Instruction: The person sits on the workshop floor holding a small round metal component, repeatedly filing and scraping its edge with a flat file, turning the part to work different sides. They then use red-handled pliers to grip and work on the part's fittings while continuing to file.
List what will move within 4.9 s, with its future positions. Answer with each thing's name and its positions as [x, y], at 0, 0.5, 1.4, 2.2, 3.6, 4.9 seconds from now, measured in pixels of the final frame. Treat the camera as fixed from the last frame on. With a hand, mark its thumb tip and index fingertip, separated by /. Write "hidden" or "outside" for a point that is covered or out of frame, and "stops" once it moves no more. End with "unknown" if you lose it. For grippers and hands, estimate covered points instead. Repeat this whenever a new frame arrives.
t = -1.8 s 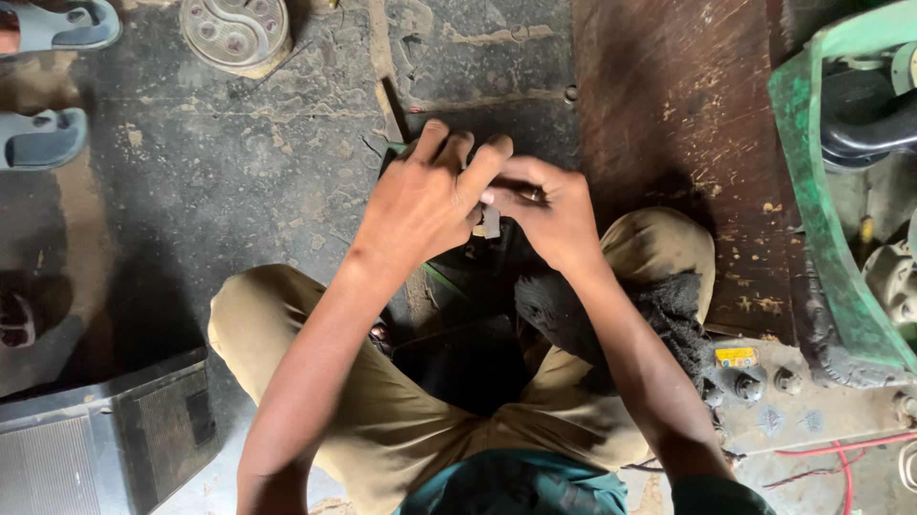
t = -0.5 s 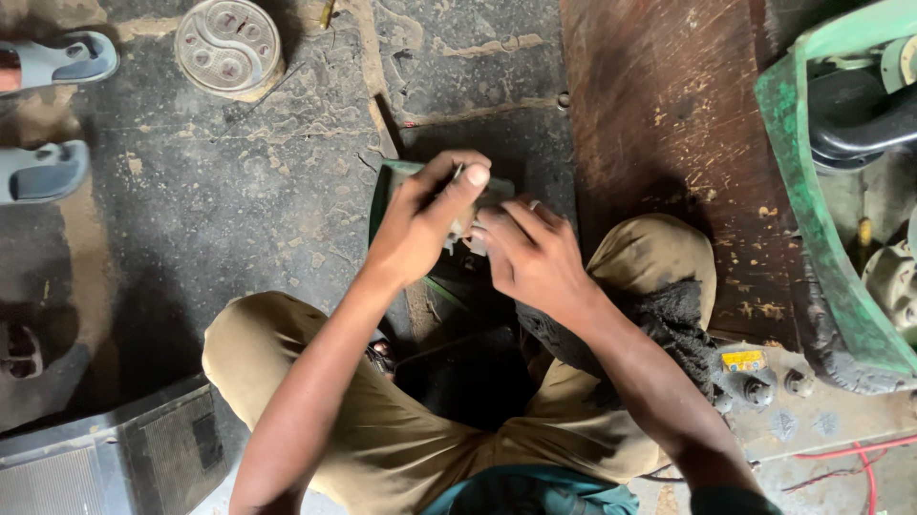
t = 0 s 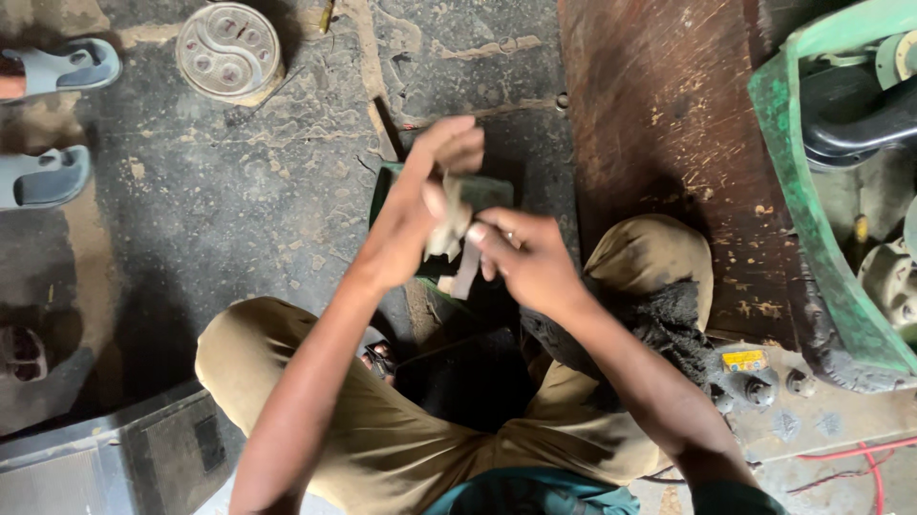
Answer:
round metal horn housing: [450, 217] [466, 207] [456, 209] [452, 200] [483, 216] [481, 209]
flat grey abrasive strip: [464, 270] [481, 265] [486, 265] [476, 237] [514, 249] [508, 267]
left hand: [443, 186]/[468, 120] [466, 228]/[493, 157] [415, 233]/[471, 159] [472, 186]/[468, 150] [518, 271]/[507, 175] [490, 234]/[503, 148]
right hand: [476, 232]/[468, 238] [481, 221]/[470, 222] [478, 219]/[468, 221] [485, 225]/[485, 215] [507, 212]/[497, 223] [505, 232]/[494, 235]

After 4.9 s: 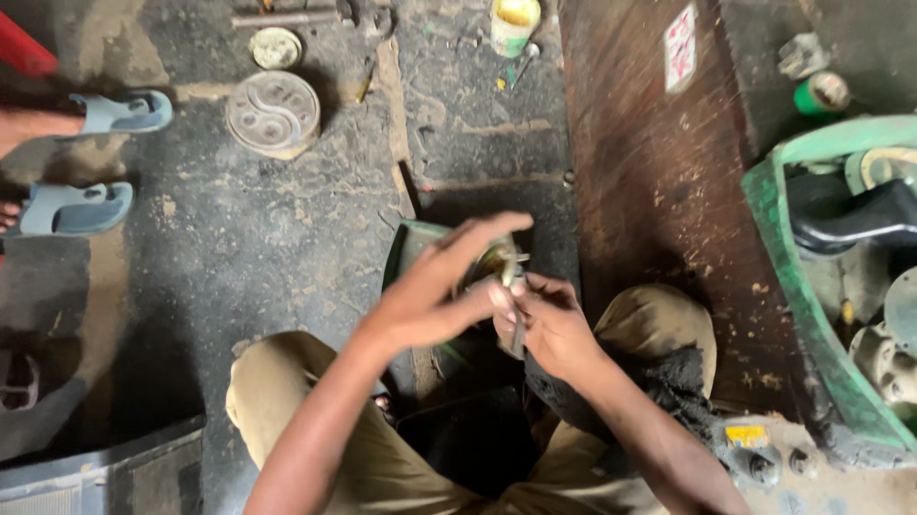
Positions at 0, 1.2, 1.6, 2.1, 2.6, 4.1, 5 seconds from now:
round metal horn housing: [499, 269] [484, 279] [488, 271] [504, 260] [470, 289] [505, 274] [482, 283]
flat grey abrasive strip: [517, 326] [475, 336] [515, 333] [534, 319] [480, 349] [516, 332] [480, 322]
left hand: [512, 292]/[526, 216] [505, 278]/[510, 235] [501, 324]/[497, 221] [489, 263]/[501, 214] [480, 257]/[508, 223] [528, 326]/[524, 232] [485, 277]/[505, 237]
right hand: [516, 292]/[505, 294] [496, 306]/[491, 292] [526, 299]/[512, 288] [531, 282]/[526, 295] [499, 314]/[498, 313] [525, 284]/[524, 300] [494, 310]/[492, 313]

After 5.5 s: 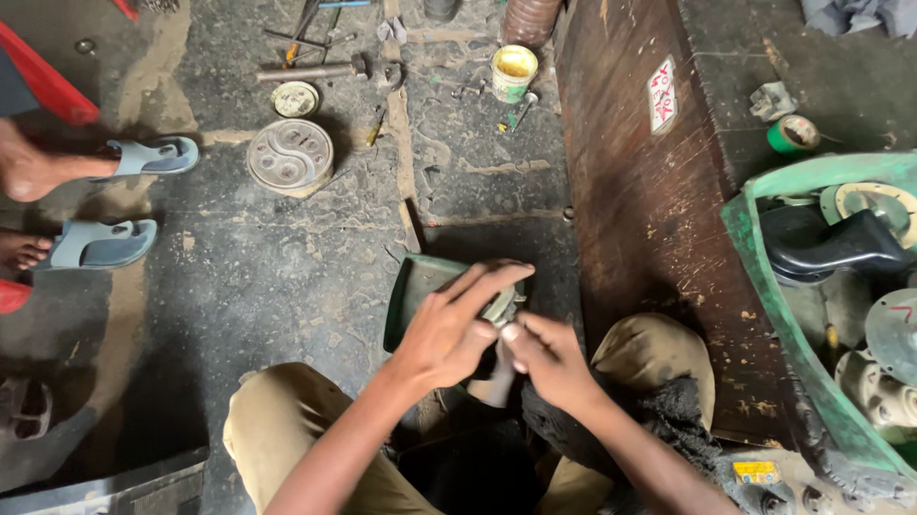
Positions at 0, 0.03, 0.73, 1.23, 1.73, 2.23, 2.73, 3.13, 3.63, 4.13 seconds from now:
round metal horn housing: [499, 305] [497, 306] [464, 320] [452, 325] [470, 338] [477, 312] [471, 318] [478, 312] [483, 324] [485, 320]
flat grey abrasive strip: [499, 376] [488, 371] [475, 372] [439, 378] [472, 402] [493, 367] [485, 386] [478, 359] [495, 395] [518, 374]
left hand: [503, 311]/[526, 261] [504, 301]/[528, 258] [442, 277]/[495, 269] [465, 343]/[479, 281] [495, 346]/[505, 294] [489, 345]/[497, 269] [463, 305]/[485, 260] [467, 273]/[499, 290] [511, 333]/[516, 279] [493, 394]/[500, 266]
right hand: [509, 328]/[504, 329] [499, 329]/[499, 332] [495, 343]/[491, 337] [454, 351]/[465, 358] [479, 343]/[478, 363] [500, 321]/[495, 331] [486, 333]/[483, 361] [492, 346]/[494, 332] [501, 330]/[496, 345] [518, 332]/[514, 340]

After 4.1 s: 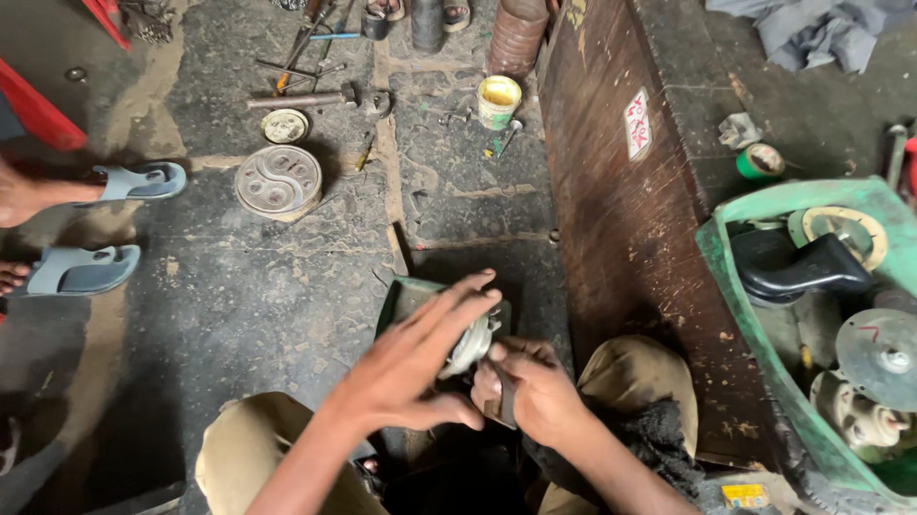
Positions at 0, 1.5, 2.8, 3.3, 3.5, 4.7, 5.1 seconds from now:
round metal horn housing: [470, 343] [473, 353] [428, 322] [454, 315] [465, 331] [474, 347] [475, 329]
flat grey abrasive strip: [504, 398] [513, 403] [520, 361] [490, 364] [485, 376] [488, 421] [489, 402]
left hand: [477, 419]/[483, 290] [495, 394]/[512, 306] [419, 261]/[456, 280] [462, 302]/[469, 277] [488, 331]/[482, 294] [503, 384]/[521, 304] [494, 371]/[485, 259]
right hand: [504, 355]/[500, 363] [498, 352]/[501, 362] [546, 318]/[547, 318] [518, 342]/[505, 333] [515, 328]/[502, 346] [499, 353]/[481, 360] [504, 345]/[499, 355]

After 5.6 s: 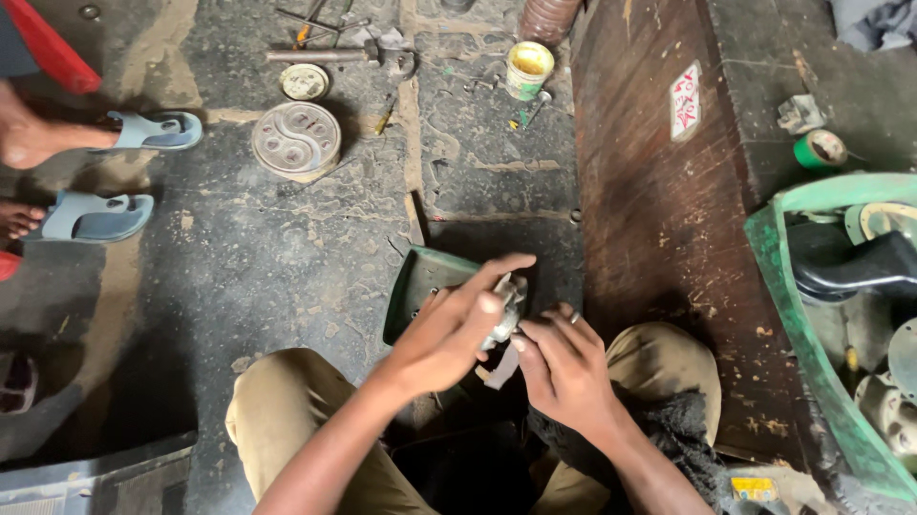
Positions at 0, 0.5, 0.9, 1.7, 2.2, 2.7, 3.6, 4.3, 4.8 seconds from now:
round metal horn housing: [503, 310] [503, 311] [517, 336] [508, 324] [524, 325] [487, 332] [504, 331] [503, 310] [506, 323]
flat grey abrasive strip: [502, 369] [499, 374] [576, 401] [537, 404] [565, 394] [495, 372] [514, 376] [516, 365] [525, 385]
left hand: [514, 331]/[532, 259] [508, 306]/[513, 271] [526, 395]/[535, 279] [529, 354]/[519, 277] [525, 402]/[524, 262] [490, 314]/[474, 341] [502, 294]/[502, 309] [515, 303]/[487, 276] [521, 363]/[510, 267]
right hand: [529, 340]/[530, 333] [518, 348]/[523, 340] [559, 337]/[528, 342] [532, 335]/[522, 353] [568, 326]/[553, 340] [516, 352]/[520, 342] [524, 340]/[524, 333] [527, 334]/[523, 313] [532, 341]/[522, 342]

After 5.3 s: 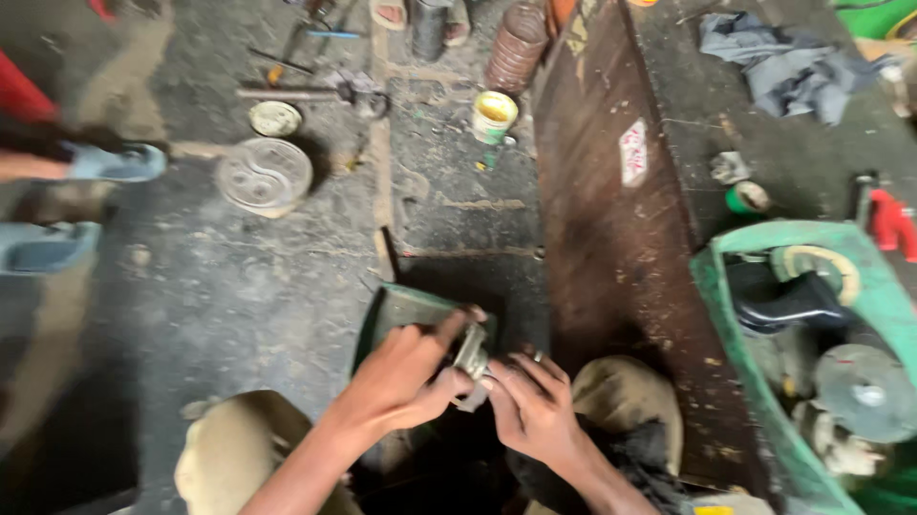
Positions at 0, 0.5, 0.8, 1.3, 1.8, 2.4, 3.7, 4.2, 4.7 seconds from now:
round metal horn housing: [471, 353] [459, 359] [452, 360] [455, 365] [462, 356] [449, 359] [778, 335] stops
flat grey abrasive strip: [471, 398] [465, 439] [450, 424] [450, 400] [446, 418] [457, 381] hidden hidden hidden
small square green tray: [423, 343] [423, 343] [423, 343] [423, 343] [423, 343] [423, 343] [423, 343] [422, 345] [423, 216]
left hand: [465, 388]/[475, 304] [473, 405]/[470, 312] [438, 364]/[457, 312] [458, 335]/[463, 331] [471, 349]/[457, 330] [470, 330]/[476, 313] [687, 346]/[693, 270] [413, 352]/[412, 372] [410, 229]/[401, 247]
right hand: [490, 382]/[486, 367] [471, 379]/[463, 396] [478, 380]/[473, 378] [474, 375]/[471, 372] [473, 386]/[464, 372] [471, 376]/[476, 362] [435, 424]/[440, 410] [446, 443]/[463, 446] [451, 461]/[453, 451]

